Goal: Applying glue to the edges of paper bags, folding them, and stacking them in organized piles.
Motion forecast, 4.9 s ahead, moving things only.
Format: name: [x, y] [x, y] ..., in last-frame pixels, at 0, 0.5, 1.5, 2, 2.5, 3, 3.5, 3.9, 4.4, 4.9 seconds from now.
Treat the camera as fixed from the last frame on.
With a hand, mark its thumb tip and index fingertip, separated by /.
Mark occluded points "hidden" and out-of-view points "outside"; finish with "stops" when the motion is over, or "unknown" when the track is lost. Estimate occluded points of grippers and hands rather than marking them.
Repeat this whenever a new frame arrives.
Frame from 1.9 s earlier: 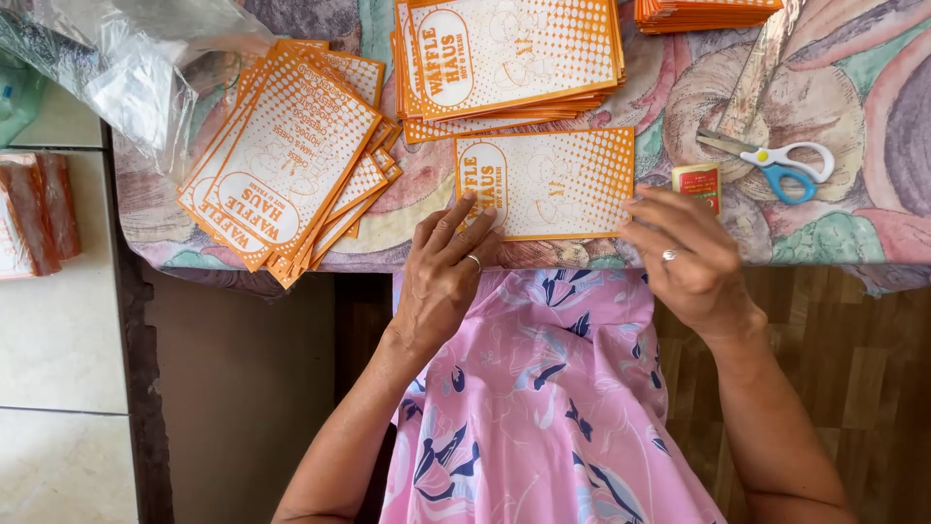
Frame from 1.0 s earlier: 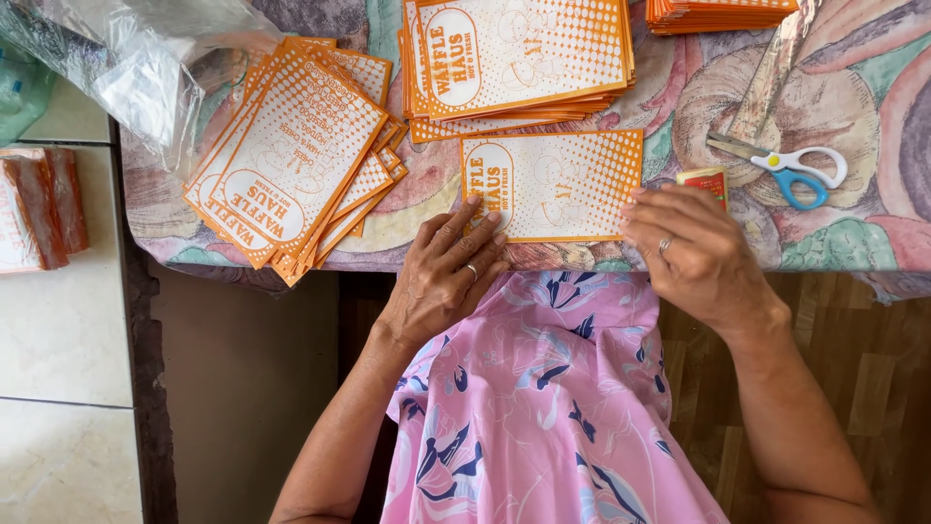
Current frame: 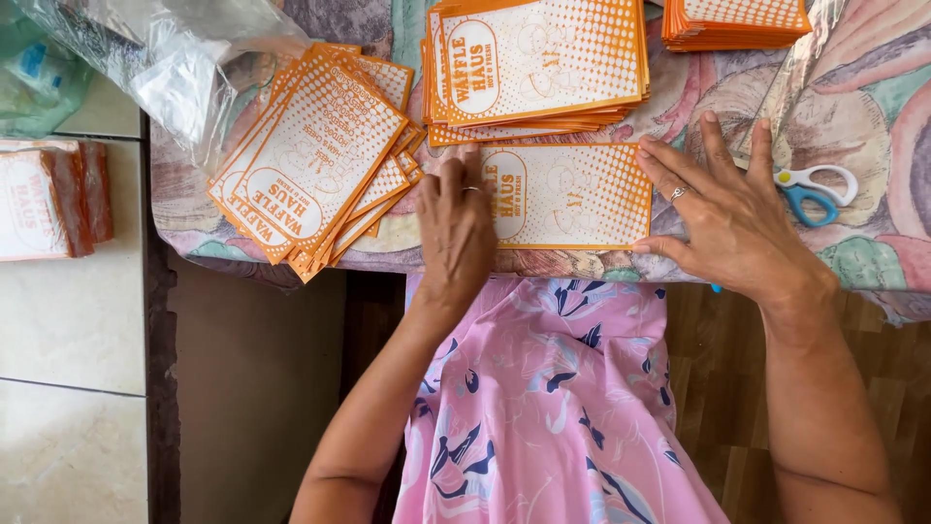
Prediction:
orange and white paper bag: [564, 196] [560, 249] [312, 147] stops
orange and white paper bag: [540, 55] [540, 46] [564, 146] [540, 184] [556, 181] [557, 180] [556, 191] stops
yellow glue bottle with blue tip: [719, 214] [719, 214] [719, 214] [719, 214] [719, 214] [718, 219] [721, 188] [709, 172] [705, 200] [668, 238]
left hand: [485, 186]/[471, 144] [533, 267]/[566, 222] [532, 217]/[528, 194] [526, 190]/[527, 176] [529, 191]/[527, 178] [556, 231]/[614, 189] [609, 204]/[604, 164] [614, 228]/[604, 154] [615, 230]/[609, 147] [606, 198]/[595, 157]
right hand: [644, 250]/[640, 152] [570, 118]/[578, 68] [601, 180]/[605, 183] [608, 230]/[611, 229] [630, 257]/[599, 254] [703, 225]/[760, 178] [698, 193]/[737, 174] [691, 169]/[720, 172] [688, 197]/[714, 210] [648, 239]/[677, 230]

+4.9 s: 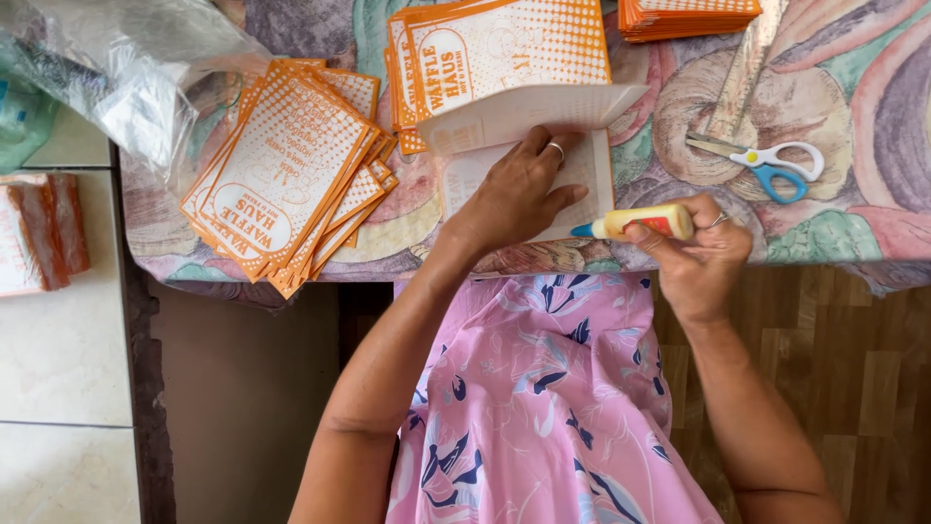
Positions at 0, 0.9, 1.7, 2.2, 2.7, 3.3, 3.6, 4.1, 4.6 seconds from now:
orange and white paper bag: [528, 188] [526, 189] [525, 187] [525, 186] [525, 191] [526, 187] [529, 217] hidden hidden
orange and white paper bag: [506, 57] [506, 57] [506, 57] [506, 57] [506, 57] [506, 57] [504, 53] [550, 187] [546, 195]
yellow glue bottle with blue tip: [644, 224] [685, 190] [680, 196] stops
left hand: [581, 189]/[568, 150] [579, 231]/[591, 214] [482, 244]/[486, 240] [476, 248]/[488, 241] [555, 189]/[567, 157] [430, 200]/[418, 152] [527, 268]/[537, 196] [243, 157]/[216, 143] [524, 238]/[515, 239]
right hand: [626, 227]/[653, 216] [694, 172]/[728, 155] [605, 225]/[591, 230] [601, 219]/[594, 223] [596, 230]/[594, 140] [610, 225]/[599, 134] [559, 96]/[538, 70] [583, 200]/[581, 214] [555, 248]/[568, 215]

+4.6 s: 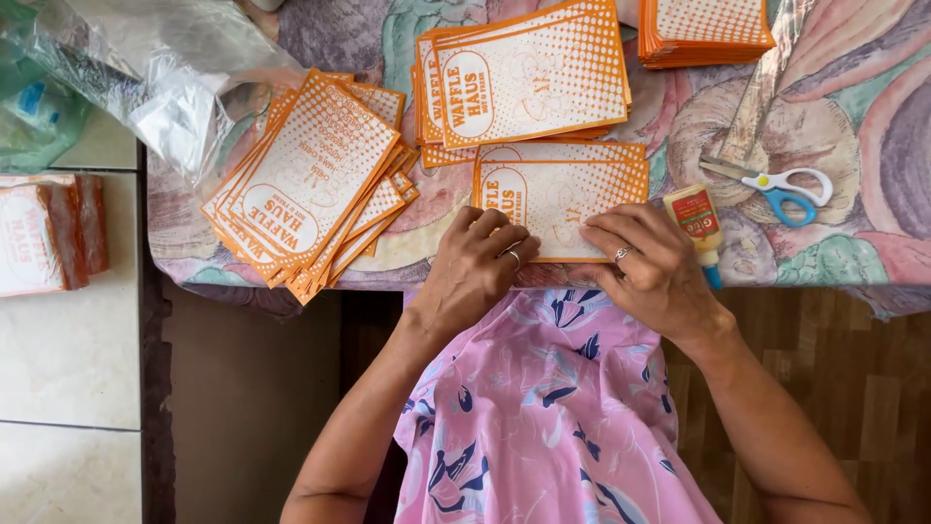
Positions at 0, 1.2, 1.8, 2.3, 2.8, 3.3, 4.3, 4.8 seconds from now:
orange and white paper bag: [563, 211] [566, 186] [552, 191] [543, 207] [542, 211] stops
yellow glue bottle with blue tip: [695, 221] [695, 221] [695, 221] [782, 235] [716, 194] [687, 193] [677, 243] [543, 259]
left hand: [539, 252]/[531, 253] [565, 237]/[544, 233] [609, 250]/[620, 238] [575, 232]/[578, 231] [593, 227]/[595, 164] [592, 227]/[593, 164] [593, 226]/[594, 166] [591, 191]/[597, 189]
right hand: [570, 262]/[584, 231] [728, 228]/[703, 237] [670, 223]/[632, 214] [743, 226]/[785, 212] [698, 197]/[733, 176] [673, 191]/[701, 185] [667, 240]/[692, 239] [538, 260]/[554, 255]

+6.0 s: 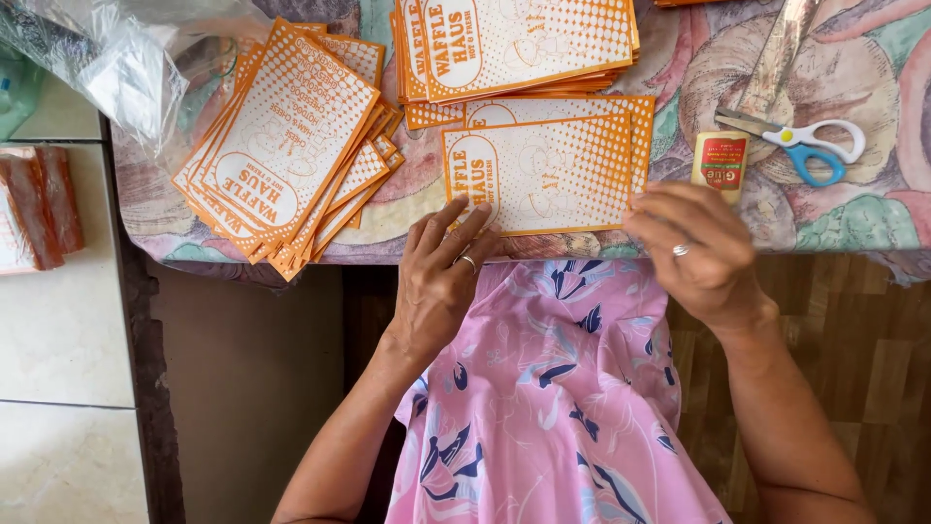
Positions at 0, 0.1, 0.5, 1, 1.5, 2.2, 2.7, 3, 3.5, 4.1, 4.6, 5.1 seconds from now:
orange and white paper bag: [538, 178] [539, 178] [538, 177] [537, 178] [544, 179] [399, 186] [284, 140] stops
orange and white paper bag: [559, 151] [559, 151] [559, 151] [559, 151] [559, 151] [553, 157] [557, 159] [561, 157] [554, 167] [541, 163] stops
yellow glue bottle with blue tip: [719, 169] [719, 169] [719, 169] [719, 169] [719, 169] [719, 169] [719, 169] [719, 169] [718, 177] [736, 172] [727, 153] [699, 120]
left hand: [483, 243]/[498, 232] [487, 237]/[496, 230] [492, 237]/[497, 227] [569, 228]/[591, 185] [457, 178]/[442, 134] [303, 218]/[332, 175] [497, 224]/[479, 185] [515, 205]/[518, 197] [523, 194]/[514, 186] [553, 212]/[564, 222] [592, 179]/[588, 117] [597, 198]/[589, 116]
right hand: [643, 215]/[629, 221] [613, 223]/[596, 224] [612, 222]/[600, 216] [617, 228]/[612, 129] [610, 230]/[613, 124] [599, 224]/[608, 135] [600, 225]/[604, 139] [604, 220]/[602, 147] [680, 197]/[705, 172] [705, 183]/[730, 155] [712, 150]/[752, 137] [687, 114]/[713, 122]

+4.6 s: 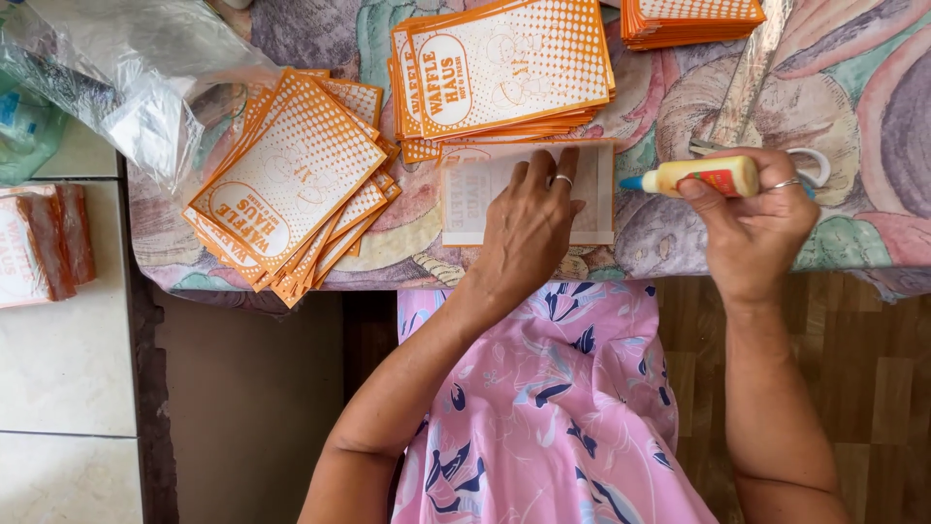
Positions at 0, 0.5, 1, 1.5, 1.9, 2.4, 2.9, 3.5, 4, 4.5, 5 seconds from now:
yellow glue bottle with blue tip: [700, 178] [674, 148] [677, 200] [703, 207] [663, 229] [528, 237] [635, 187] [679, 173] stops
left hand: [577, 203]/[570, 147] [583, 220]/[572, 146] [584, 225]/[571, 147] [583, 224]/[571, 147] [561, 197]/[570, 144] [570, 158]/[551, 189] [570, 168]/[548, 195] [491, 270]/[509, 266] [483, 243]/[486, 231] stops
right hand: [685, 175]/[721, 162] [662, 143]/[686, 149] [664, 193]/[693, 190] [693, 201]/[731, 194] [653, 223]/[677, 220] [524, 235]/[542, 228] [649, 183]/[694, 135] [661, 185]/[668, 192] [595, 237]/[584, 237] stops

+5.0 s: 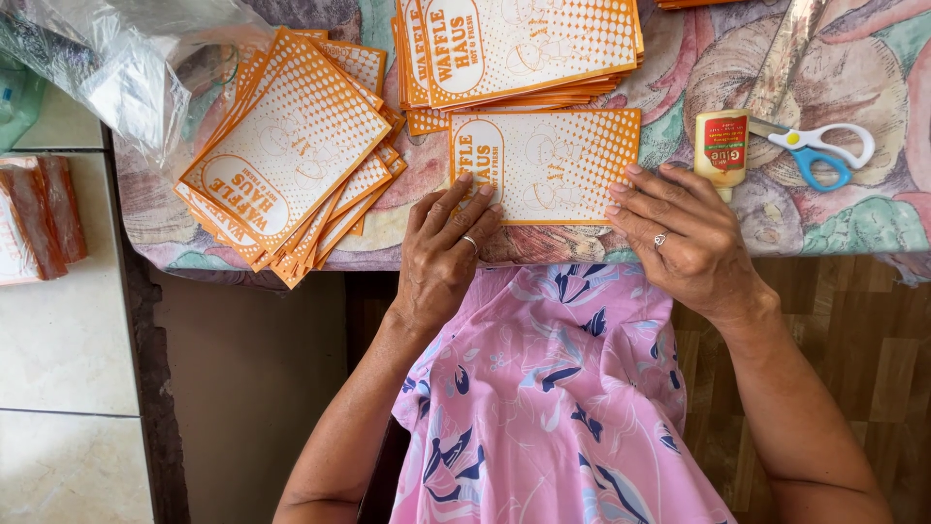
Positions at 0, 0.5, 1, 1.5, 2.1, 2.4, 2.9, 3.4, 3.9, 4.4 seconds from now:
orange and white paper bag: [543, 167] [543, 167] [542, 167] [541, 170] [558, 206] [440, 171] [278, 143] stops
orange and white paper bag: [528, 33] [528, 33] [528, 33] [528, 33] [528, 33] [522, 24] [538, 65] [550, 174] [547, 180] [542, 176]
yellow glue bottle with blue tip: [720, 148] [720, 148] [720, 148] [720, 148] [720, 148] [720, 148] [720, 148] [720, 148] [720, 148] [743, 146]
left hand: [495, 222]/[500, 212] [487, 222]/[499, 208] [632, 167]/[623, 111] [463, 154]/[455, 115] [552, 240]/[565, 186] [397, 216]/[403, 173] [343, 141]/[312, 125] [517, 210]/[515, 210] [560, 240]/[571, 232] [590, 195]/[578, 183]
right hand: [613, 222]/[609, 217] [629, 202]/[620, 198] [642, 210]/[627, 120] [629, 222]/[628, 124] [585, 107]/[594, 41] [579, 76]/[584, 63] [595, 95]/[592, 95] [597, 222]/[622, 167] [611, 213]/[611, 211] [698, 160]/[738, 122]

